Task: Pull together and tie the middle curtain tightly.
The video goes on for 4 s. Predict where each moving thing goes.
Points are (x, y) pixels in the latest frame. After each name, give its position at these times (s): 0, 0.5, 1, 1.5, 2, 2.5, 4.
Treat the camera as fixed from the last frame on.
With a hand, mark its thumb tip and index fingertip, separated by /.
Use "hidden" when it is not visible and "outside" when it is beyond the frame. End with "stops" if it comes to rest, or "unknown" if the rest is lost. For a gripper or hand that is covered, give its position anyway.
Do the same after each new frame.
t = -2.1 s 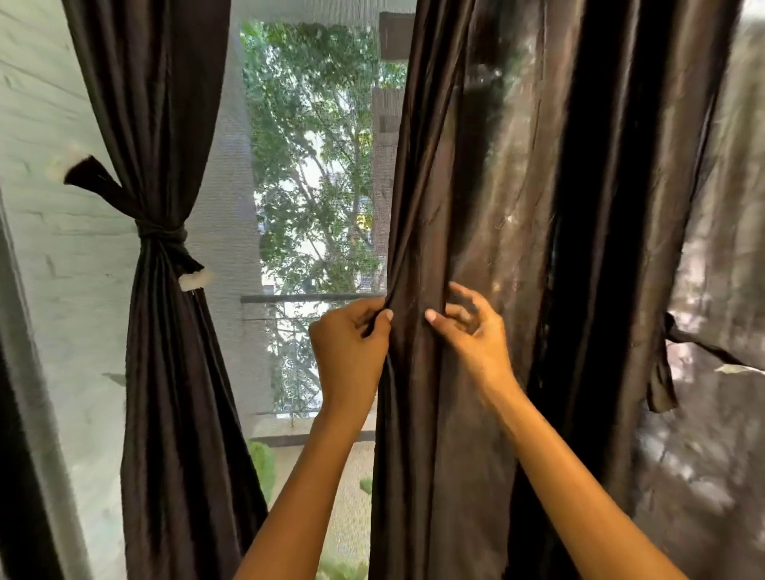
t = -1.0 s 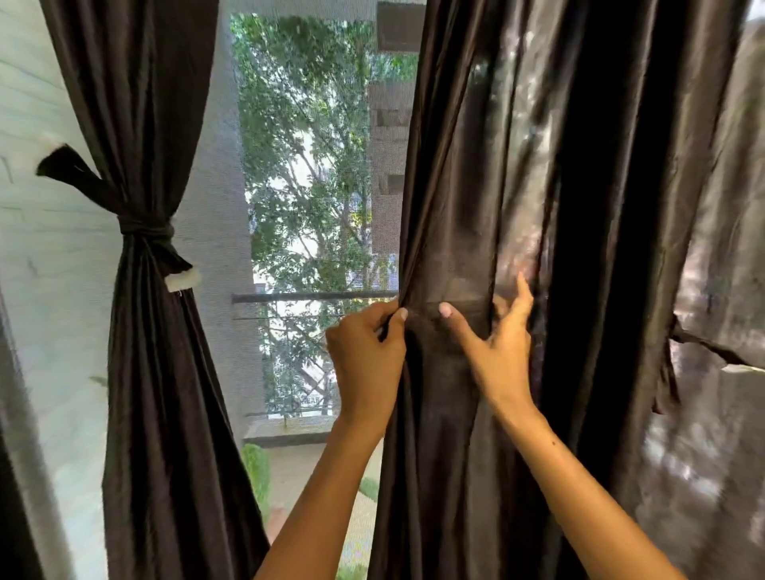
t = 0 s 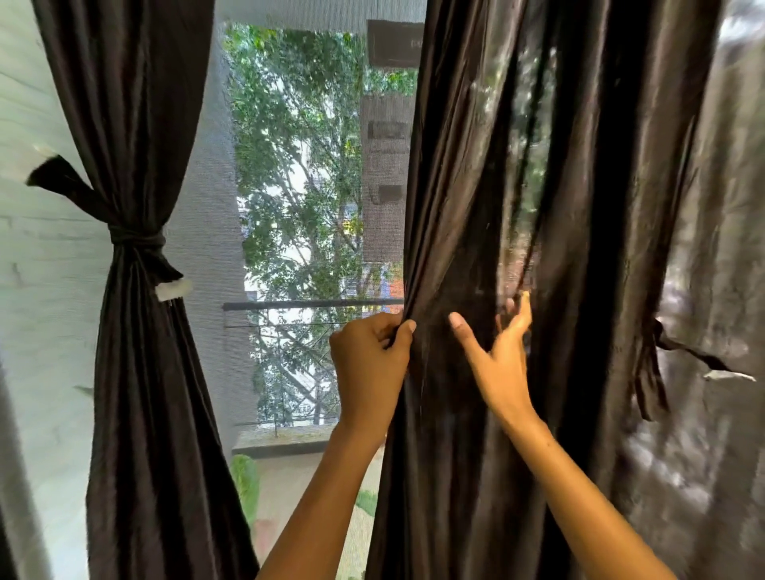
dark brown curtain: (484, 305) (493, 310) (508, 309) (499, 311) (493, 302) (487, 318) (490, 300)
left hand: (410, 320)/(410, 319) (423, 319)/(425, 309) (451, 321)/(440, 310) (423, 315)/(426, 319) (428, 316)/(429, 315) (432, 318)/(435, 326) (439, 321)/(428, 327)
right hand: (453, 318)/(516, 290) (439, 355)/(438, 339) (442, 372)/(433, 340) (464, 339)/(482, 296) (451, 348)/(448, 330) (431, 354)/(423, 334) (474, 321)/(544, 290)

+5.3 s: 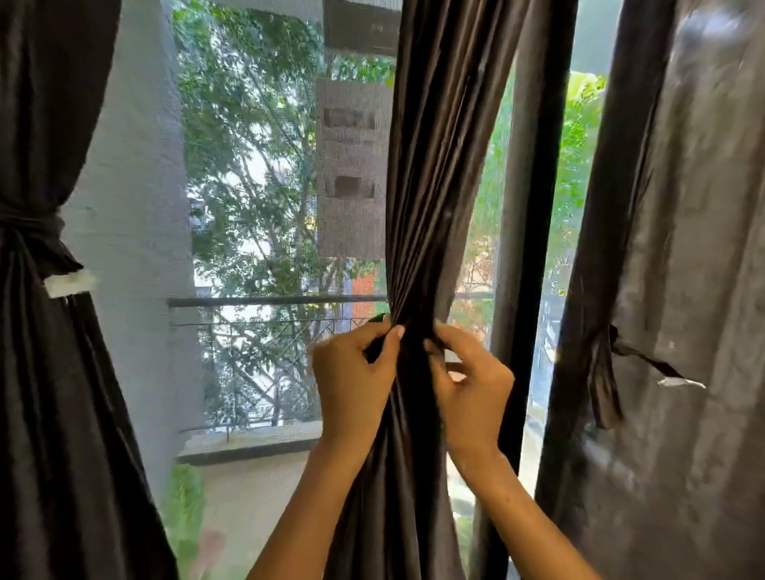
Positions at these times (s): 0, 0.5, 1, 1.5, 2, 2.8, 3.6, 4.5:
dark brown curtain: (418, 305) (433, 308) (422, 300) (427, 306) (417, 297) (457, 293) (476, 280) (463, 281)
brown curtain tie with white ends: hidden hidden hidden hidden hidden (400, 370) (467, 320) (455, 311)
left hand: (400, 324)/(401, 314) (408, 321)/(407, 321) (396, 321)/(395, 322) (418, 321)/(411, 319) (410, 326)/(407, 306) (448, 322)/(450, 292) (448, 319)/(449, 305) (437, 305)/(440, 303)
right hand: (433, 345)/(431, 320) (411, 363)/(404, 337) (432, 330)/(443, 310) (415, 369)/(403, 339) (413, 370)/(428, 315) (476, 331)/(486, 323) (484, 316)/(488, 313) (448, 334)/(440, 309)

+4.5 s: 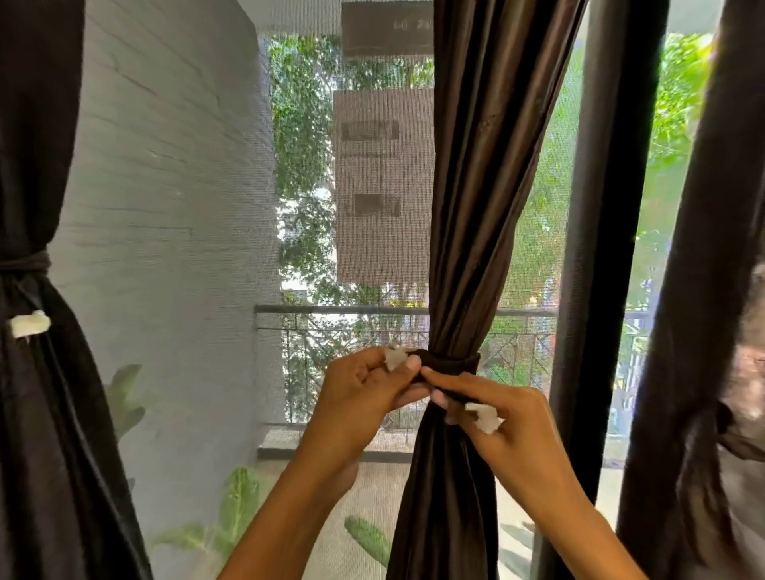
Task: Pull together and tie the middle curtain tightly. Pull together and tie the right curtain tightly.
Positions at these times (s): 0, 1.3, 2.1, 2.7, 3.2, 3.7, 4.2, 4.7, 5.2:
dark brown curtain: (459, 329) (469, 303) (481, 328) (479, 337) (490, 342) (481, 346) (476, 335) outside outside
brown curtain tie with white ends: (445, 368) (476, 371) (489, 389) (472, 380) (491, 377) (472, 377) (476, 377) (492, 369) (492, 369)
left hand: (421, 359)/(429, 355) (465, 366)/(463, 361) (463, 368)/(463, 354) (446, 363)/(439, 364) (466, 362)/(458, 366) (486, 369)/(479, 370) (497, 384)/(442, 342) outside outside
right hand: (434, 399)/(420, 366) (481, 386)/(474, 336) (477, 435)/(492, 377) (502, 392)/(508, 394) (552, 392)/(556, 390) (502, 373)/(509, 370) (530, 402)/(527, 389) outside outside

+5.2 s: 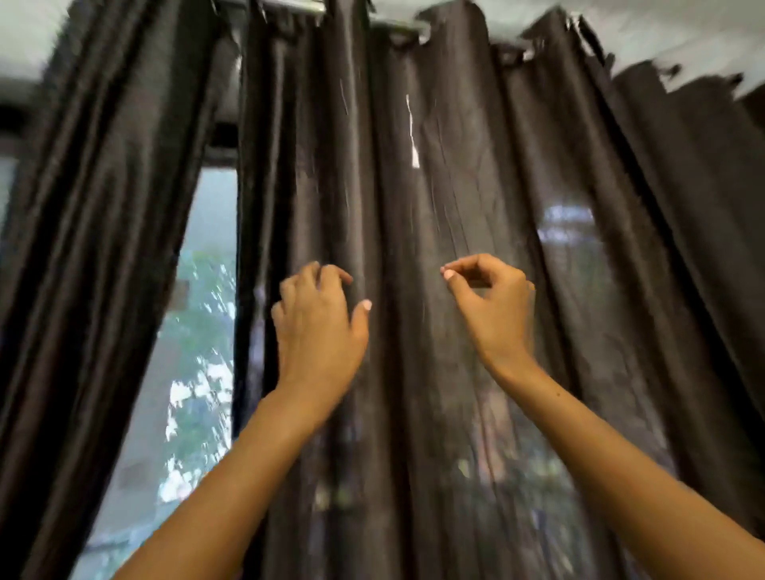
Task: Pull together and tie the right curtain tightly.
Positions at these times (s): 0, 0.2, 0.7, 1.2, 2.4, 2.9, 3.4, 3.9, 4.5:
dark brown curtain: (436, 335) (436, 335) (436, 335) (501, 213) (509, 206) (491, 201) (511, 216) (473, 379) (453, 511)
left hand: (366, 299)/(346, 277) (377, 232)/(342, 213) (364, 213)/(313, 175) (410, 216)/(409, 206) (401, 213)/(408, 208) (425, 214)/(416, 153) (455, 237)/(457, 224) (463, 412)/(462, 391) outside/(478, 559)
right hand: (448, 273)/(444, 274) (443, 212)/(439, 216) (438, 202)/(444, 190) (488, 202)/(472, 186) (417, 170)/(415, 166) (428, 187)/(446, 134) (450, 234)/(452, 174) (469, 402)/(451, 342) outside/(486, 547)

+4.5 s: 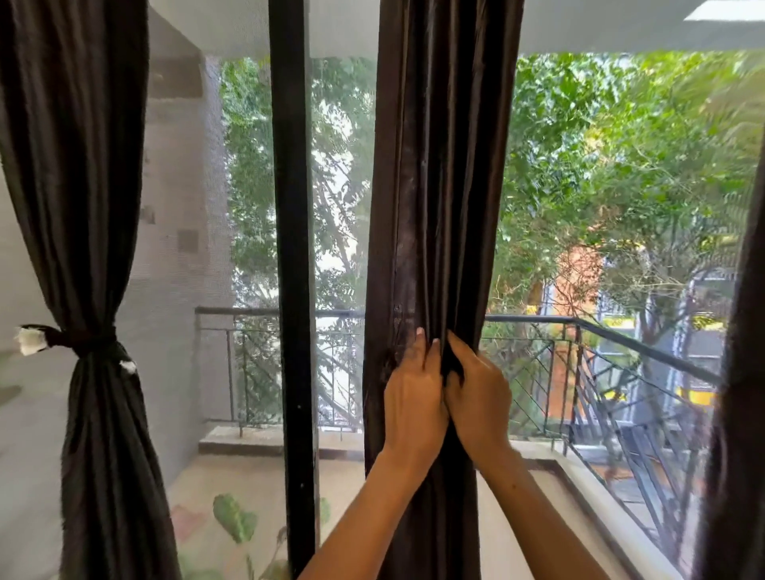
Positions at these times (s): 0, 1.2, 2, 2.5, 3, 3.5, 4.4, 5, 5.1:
dark brown curtain: (430, 299) (473, 399) (467, 380) (420, 354) (406, 359) (424, 353) (419, 366) (428, 376) (426, 371)
left hand: (438, 371)/(435, 332) (366, 377)/(354, 373) (381, 373)/(373, 346) (302, 375)/(288, 382) (266, 388)/(253, 382) (280, 388)/(262, 396) (283, 387)/(267, 394) (316, 391)/(297, 386) (302, 381)/(290, 388)
right hand: (459, 370)/(447, 326) (400, 466)/(382, 454) (378, 459)/(367, 444) (355, 438)/(346, 417) (302, 390)/(368, 359) (332, 393)/(349, 389) (313, 404)/(317, 383) (315, 431)/(306, 401) (300, 432)/(293, 403)

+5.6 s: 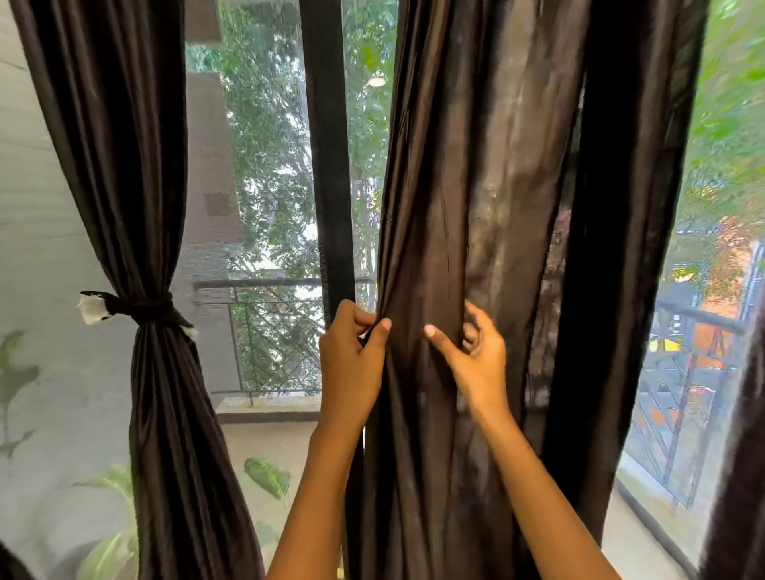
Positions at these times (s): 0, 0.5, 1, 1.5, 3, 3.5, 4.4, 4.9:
dark brown curtain: (514, 293) (513, 304) (516, 319) (521, 312) (513, 301) (509, 312) (496, 293) (508, 294)
left hand: (386, 317)/(375, 329) (407, 321)/(400, 336) (395, 320)/(387, 334) (430, 326)/(413, 338) (395, 319)/(388, 337) (433, 323)/(424, 336) (430, 327)/(428, 343) (427, 325)/(423, 347)
right hand: (429, 324)/(456, 302) (378, 365)/(376, 347) (468, 336)/(515, 301) (421, 376)/(410, 334) (447, 339)/(513, 303) (432, 384)/(423, 335) (429, 367)/(429, 336) (454, 353)/(483, 324)

